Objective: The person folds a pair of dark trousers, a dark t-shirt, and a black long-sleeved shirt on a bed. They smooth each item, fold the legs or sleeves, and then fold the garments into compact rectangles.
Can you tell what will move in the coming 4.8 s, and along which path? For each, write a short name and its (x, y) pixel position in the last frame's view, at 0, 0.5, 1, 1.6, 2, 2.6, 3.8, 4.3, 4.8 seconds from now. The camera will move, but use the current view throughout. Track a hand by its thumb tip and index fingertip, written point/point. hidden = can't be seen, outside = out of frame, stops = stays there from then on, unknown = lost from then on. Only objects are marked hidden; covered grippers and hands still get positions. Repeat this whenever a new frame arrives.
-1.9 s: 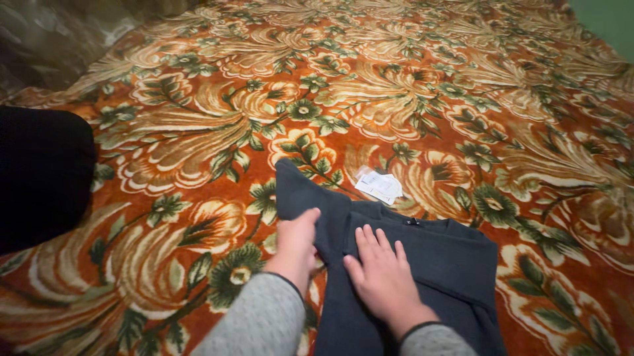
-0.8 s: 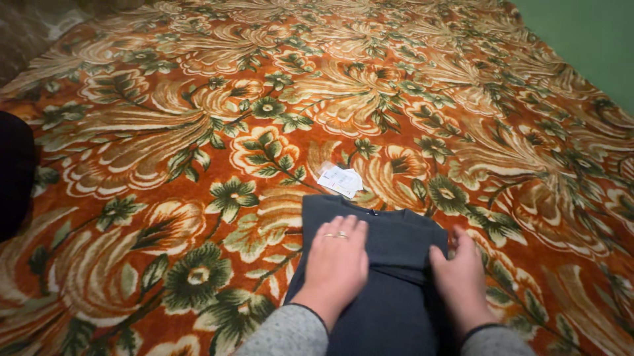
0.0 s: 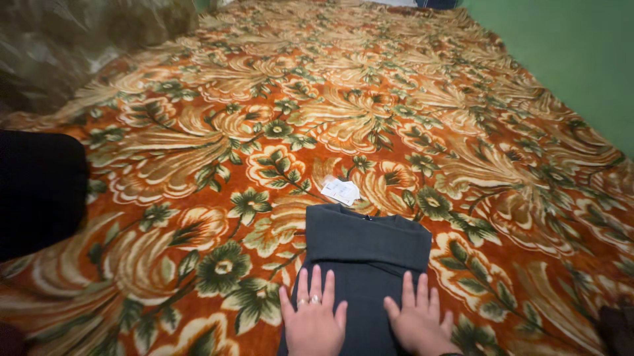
dark grey t-shirt: (365, 282) (366, 336) (371, 323) (361, 284) (363, 290) (368, 288) (402, 293) outside outside
left hand: (343, 305)/(329, 269) outside outside/(301, 352) (301, 274)/(296, 265) (298, 324)/(291, 321) (296, 249)/(305, 250) (338, 245)/(330, 247) outside outside
right hand: (387, 303)/(409, 276) outside outside (414, 296)/(436, 292) (414, 340)/(428, 340) (446, 281)/(441, 288) (451, 274)/(441, 274) outside outside

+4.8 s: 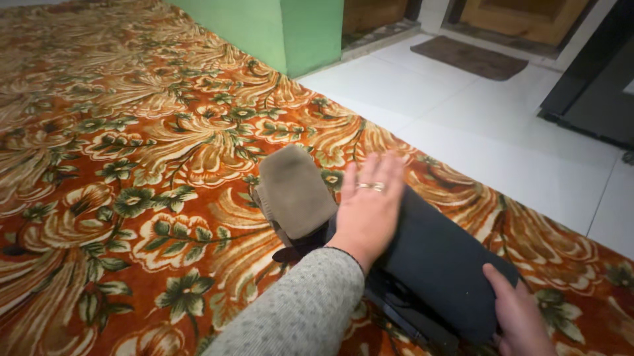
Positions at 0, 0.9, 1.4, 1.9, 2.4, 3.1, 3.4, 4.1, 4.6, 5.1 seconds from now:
dark grey t-shirt: (441, 262) (389, 266) (387, 252) hidden hidden hidden hidden hidden hidden hidden
left hand: (387, 195)/(394, 162) (382, 245)/(382, 214) (246, 197)/(236, 160) outside unknown
right hand: (486, 269)/(481, 268) (393, 247)/(402, 225) (256, 200)/(261, 181) outside outside outside outside (2, 155)/(3, 135) outside (18, 337)/(18, 332)

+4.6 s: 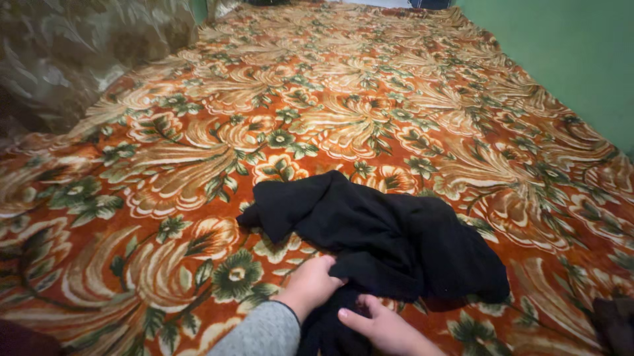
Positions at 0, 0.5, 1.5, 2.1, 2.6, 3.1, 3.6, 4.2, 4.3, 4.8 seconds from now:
black long-sleeved shirt: (371, 237) (391, 256) (371, 251) (366, 246) (373, 247) (368, 247) stops
left hand: (340, 278)/(332, 270) (389, 273)/(368, 274) (367, 316)/(357, 293) (350, 312)/(350, 307) (352, 297)/(349, 292) (362, 300)/(361, 302) (362, 303)/(364, 298) (356, 299)/(356, 290) stops
right hand: (345, 315)/(344, 307) (397, 284)/(388, 275) (375, 290)/(374, 282) (362, 308)/(364, 298) (372, 304)/(372, 291) stops

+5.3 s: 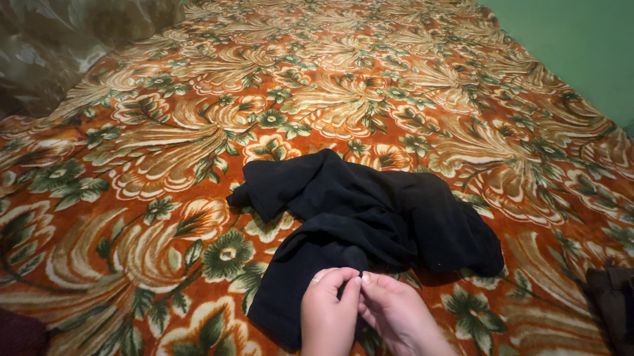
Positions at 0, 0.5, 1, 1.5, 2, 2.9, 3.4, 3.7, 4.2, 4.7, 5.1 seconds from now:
black long-sleeved shirt: (359, 220) (357, 218) (359, 220) (362, 219) (362, 224) (361, 223) (358, 224) (359, 224) (358, 222) (359, 225) (355, 232)
left hand: (356, 280)/(354, 274) (372, 298)/(372, 288) (363, 280)/(357, 269) (355, 282)/(353, 283) (356, 278)/(349, 280) (356, 282)/(353, 285) (356, 283)/(353, 284) (358, 285)/(352, 285) (354, 284)/(349, 287) (358, 283)/(353, 281) (360, 281)/(356, 277)
right hand: (364, 275)/(355, 280) (373, 271)/(368, 275) (371, 272)/(367, 267) (367, 278)/(373, 272) (364, 281)/(372, 275) (367, 282)/(383, 276) (371, 281)/(383, 272) (370, 281)/(383, 274) (366, 282)/(383, 274) (368, 279)/(384, 269) (372, 276)/(377, 270)

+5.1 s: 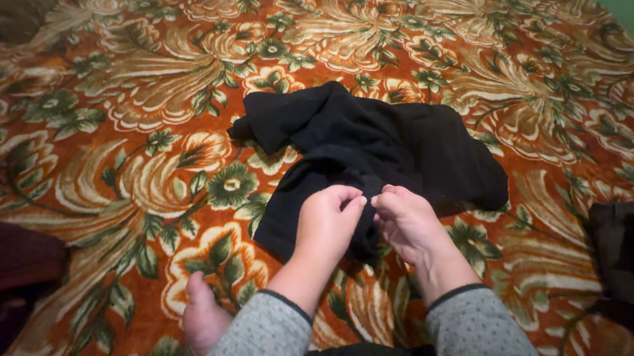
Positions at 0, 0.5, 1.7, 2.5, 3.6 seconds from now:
black long-sleeved shirt: (362, 153) (353, 157) (362, 152) (388, 154) (443, 103)
left hand: (363, 199)/(359, 197) (359, 200)/(353, 196) (363, 205)/(360, 204) (313, 218)/(277, 177) (389, 237)/(396, 218)
right hand: (375, 198)/(380, 193) (371, 200)/(386, 189) (370, 206)/(376, 203) (483, 184)/(515, 175) outside

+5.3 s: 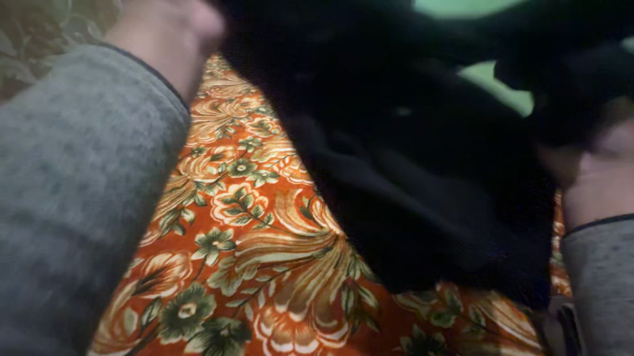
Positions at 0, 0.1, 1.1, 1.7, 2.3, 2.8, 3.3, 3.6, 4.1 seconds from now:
black long-sleeved shirt: (406, 138) (389, 148) (330, 242) (302, 300) (341, 110) (319, 292) (320, 283) (318, 272) (320, 261)
right hand: (584, 76)/(556, 66) (559, 100)/(537, 91) (388, 226)/(374, 231) (421, 325)/(419, 325) (533, 77)/(511, 51) (489, 349)/(502, 347) (363, 270)/(366, 255) (411, 265)/(429, 260) (467, 269)/(489, 271)

